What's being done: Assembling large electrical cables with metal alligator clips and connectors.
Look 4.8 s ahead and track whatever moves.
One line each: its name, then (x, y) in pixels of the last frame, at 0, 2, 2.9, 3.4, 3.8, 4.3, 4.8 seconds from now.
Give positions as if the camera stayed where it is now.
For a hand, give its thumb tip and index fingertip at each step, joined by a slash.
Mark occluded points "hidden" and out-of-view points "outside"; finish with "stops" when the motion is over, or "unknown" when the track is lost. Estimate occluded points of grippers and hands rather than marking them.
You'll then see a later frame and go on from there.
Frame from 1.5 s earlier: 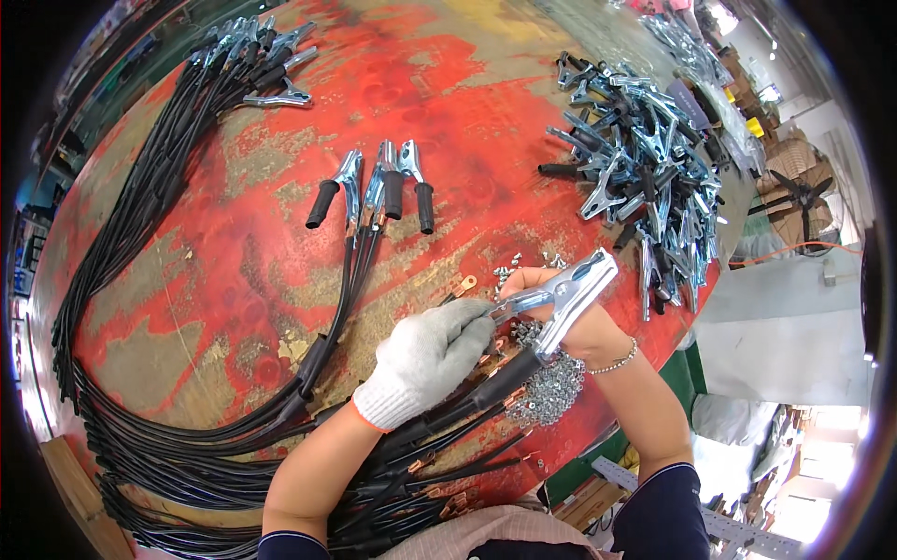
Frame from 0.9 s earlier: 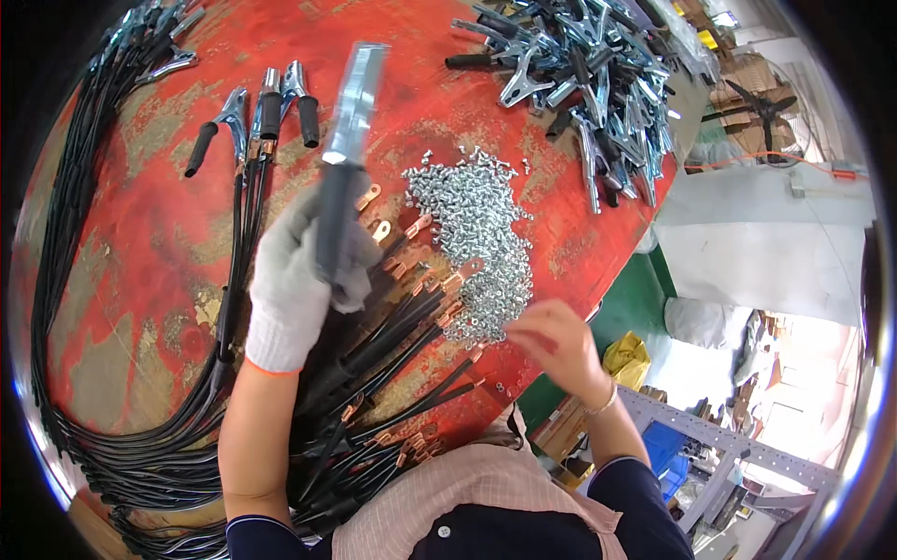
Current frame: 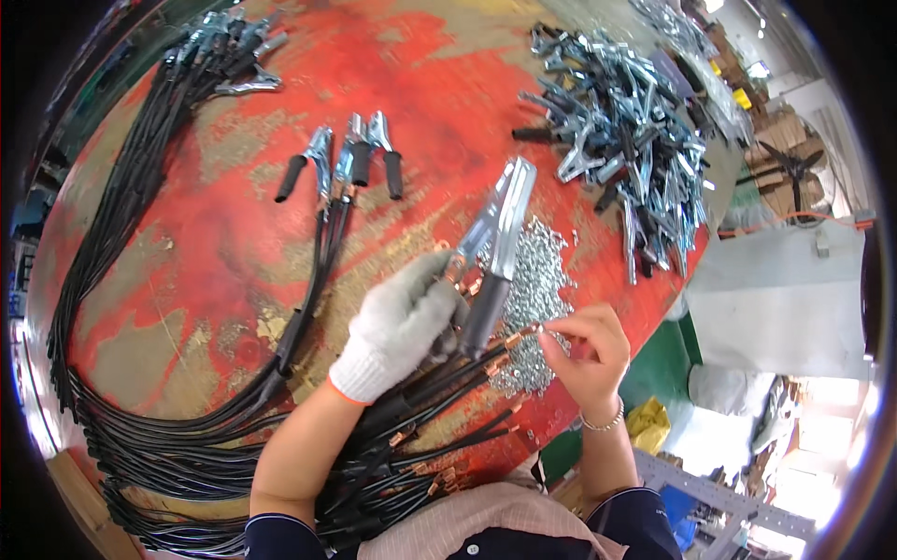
metal alligator clip with black grip: (500, 245) (506, 234) (489, 242) (496, 240) (501, 238) (500, 242) (355, 124)
black cable with copper lug: (320, 399) (337, 389) (322, 393) (320, 389) (321, 393) (322, 389) (313, 329)
left hand: (446, 288)/(456, 263) (444, 284)/(453, 256) (438, 284)/(445, 257) (439, 285)/(443, 257) (442, 286)/(445, 260) (439, 289)/(449, 262) (327, 183)/(323, 166)
right hand: (540, 339)/(547, 328) (464, 270)/(466, 252) (452, 273)/(461, 254) (461, 279)/(465, 256) (466, 284)/(467, 264) (465, 289)/(463, 263) (576, 183)/(567, 158)

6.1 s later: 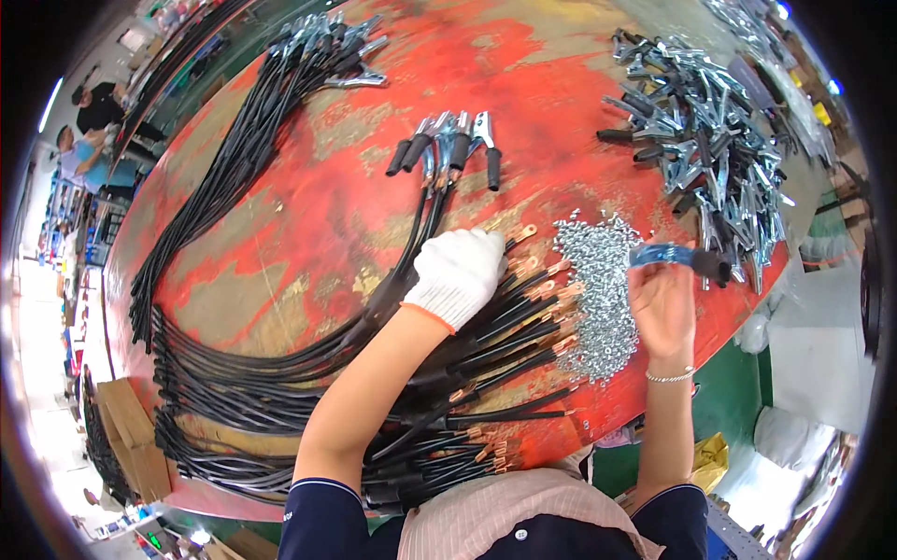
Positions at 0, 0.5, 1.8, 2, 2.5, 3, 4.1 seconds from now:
metal alligator clip with black grip: (678, 259) (639, 256) (618, 267) (554, 193) (594, 231) (538, 198) (612, 248)
black cable with copper lug: (498, 252) (511, 256) (536, 283) (497, 241) (528, 268) (501, 253) (536, 279)
left hand: (498, 262)/(484, 252) (528, 252)/(535, 271) (553, 289)/(553, 275) (517, 224)/(529, 225) (543, 261)/(549, 256) (514, 233)/(527, 231) (546, 278)/(558, 272)
right hand: (687, 250)/(666, 242) (692, 254)/(667, 236) (661, 269)/(634, 232) (618, 195)/(608, 187) (584, 209)/(591, 208) (575, 208)/(578, 203) (573, 248)/(572, 235)

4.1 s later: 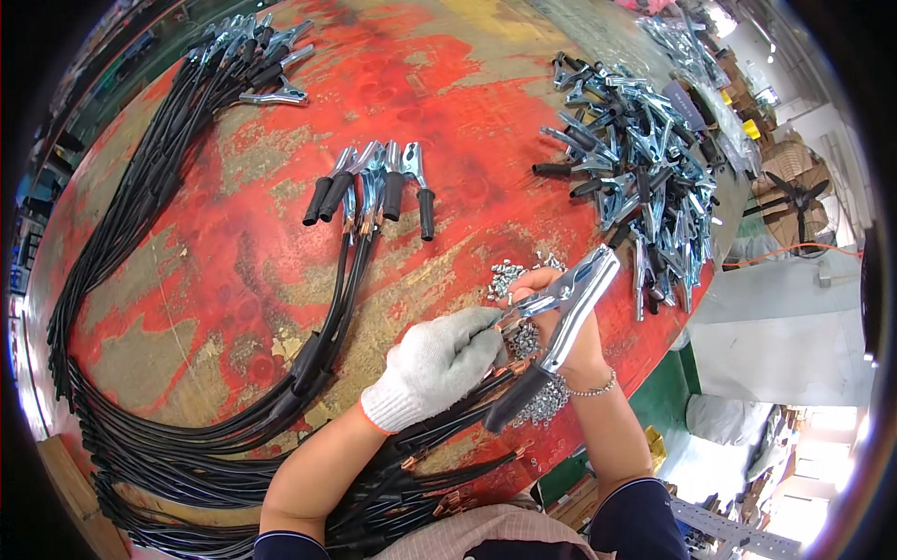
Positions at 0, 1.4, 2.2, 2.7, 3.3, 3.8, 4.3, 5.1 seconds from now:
metal alligator clip with black grip: (565, 311) (489, 273) (544, 292) (538, 290) (536, 291) (532, 292) (397, 203) (375, 177)
black cable with copper lug: (476, 339) (449, 329) (365, 405) (362, 404) (363, 406) (362, 407) (378, 280) (364, 289)
left hand: (489, 339)/(499, 328) (473, 310)/(477, 287) (484, 335)/(486, 303) (481, 333)/(485, 301) (481, 332)/(483, 299) (475, 331)/(475, 298) (383, 272)/(379, 232) (420, 341)/(408, 326)
right hand: (515, 303)/(512, 287) (551, 417)/(557, 414) (505, 321)/(510, 307) (498, 317)/(506, 306) (494, 319)/(508, 306) (504, 336)/(505, 315) (574, 313)/(580, 303) (671, 323)/(683, 302)

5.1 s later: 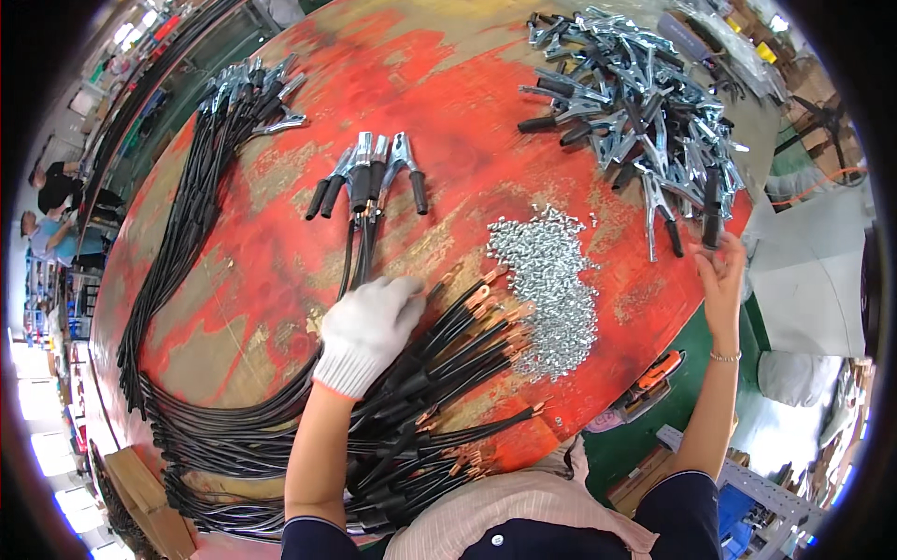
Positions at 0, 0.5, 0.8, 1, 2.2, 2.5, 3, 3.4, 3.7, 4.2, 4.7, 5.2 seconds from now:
metal alligator clip with black grip: (712, 217) (638, 281) (579, 271) (563, 254) (501, 390) (306, 350) (481, 354) (590, 386) (606, 287) (548, 252) (554, 280) (554, 283)
black cable with copper lug: (432, 291) (410, 280) (428, 261) (445, 276) (450, 295) (450, 295) (450, 295) (450, 295) (436, 268) (465, 305) stops
black rubber handle sleeve: hidden (607, 246) (518, 260) (506, 245) hidden hidden hidden hidden hidden hidden hidden hidden
left hand: (422, 302)/(413, 291) (426, 279)/(422, 272) (441, 255)/(448, 260) (452, 275)/(460, 275) (515, 407)/(502, 364) (219, 396)/(261, 294) (483, 351)/(447, 309) (538, 434)/(570, 357) (457, 259)/(439, 262) (477, 304)/(469, 293) (480, 300)/(475, 310) (482, 302)/(475, 311)
right hand: (699, 258)/(708, 234) (656, 291)/(627, 253) (626, 255)/(604, 229) (610, 233)/(591, 214) (507, 428)/(510, 390) (610, 395)/(609, 379) (681, 343)/(684, 328) (610, 379)/(577, 353) (662, 270)/(628, 249) (579, 234)/(560, 197) (575, 275)/(558, 224) (578, 283)/(564, 228)

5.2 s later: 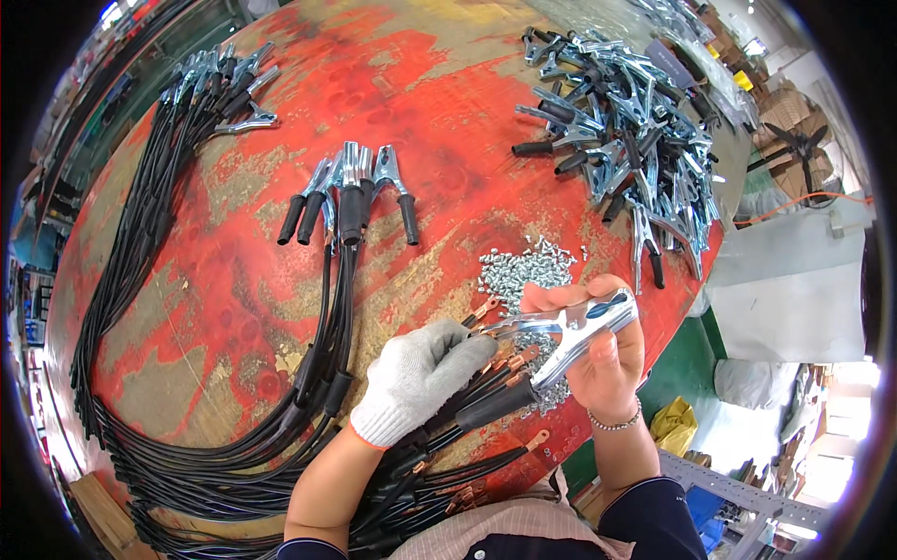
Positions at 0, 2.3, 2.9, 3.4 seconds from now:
metal alligator clip with black grip: (568, 333) (446, 253) (438, 249) (519, 268)
black cable with copper lug: (457, 346) (412, 306) (415, 308) (459, 324)
left hand: (485, 347)/(470, 352) (431, 291)/(435, 267) (432, 293)/(440, 269) (468, 322)/(464, 287)
right hand: (604, 342)/(587, 281) (565, 397)/(561, 384) (547, 416)/(552, 411) (492, 312)/(503, 294)

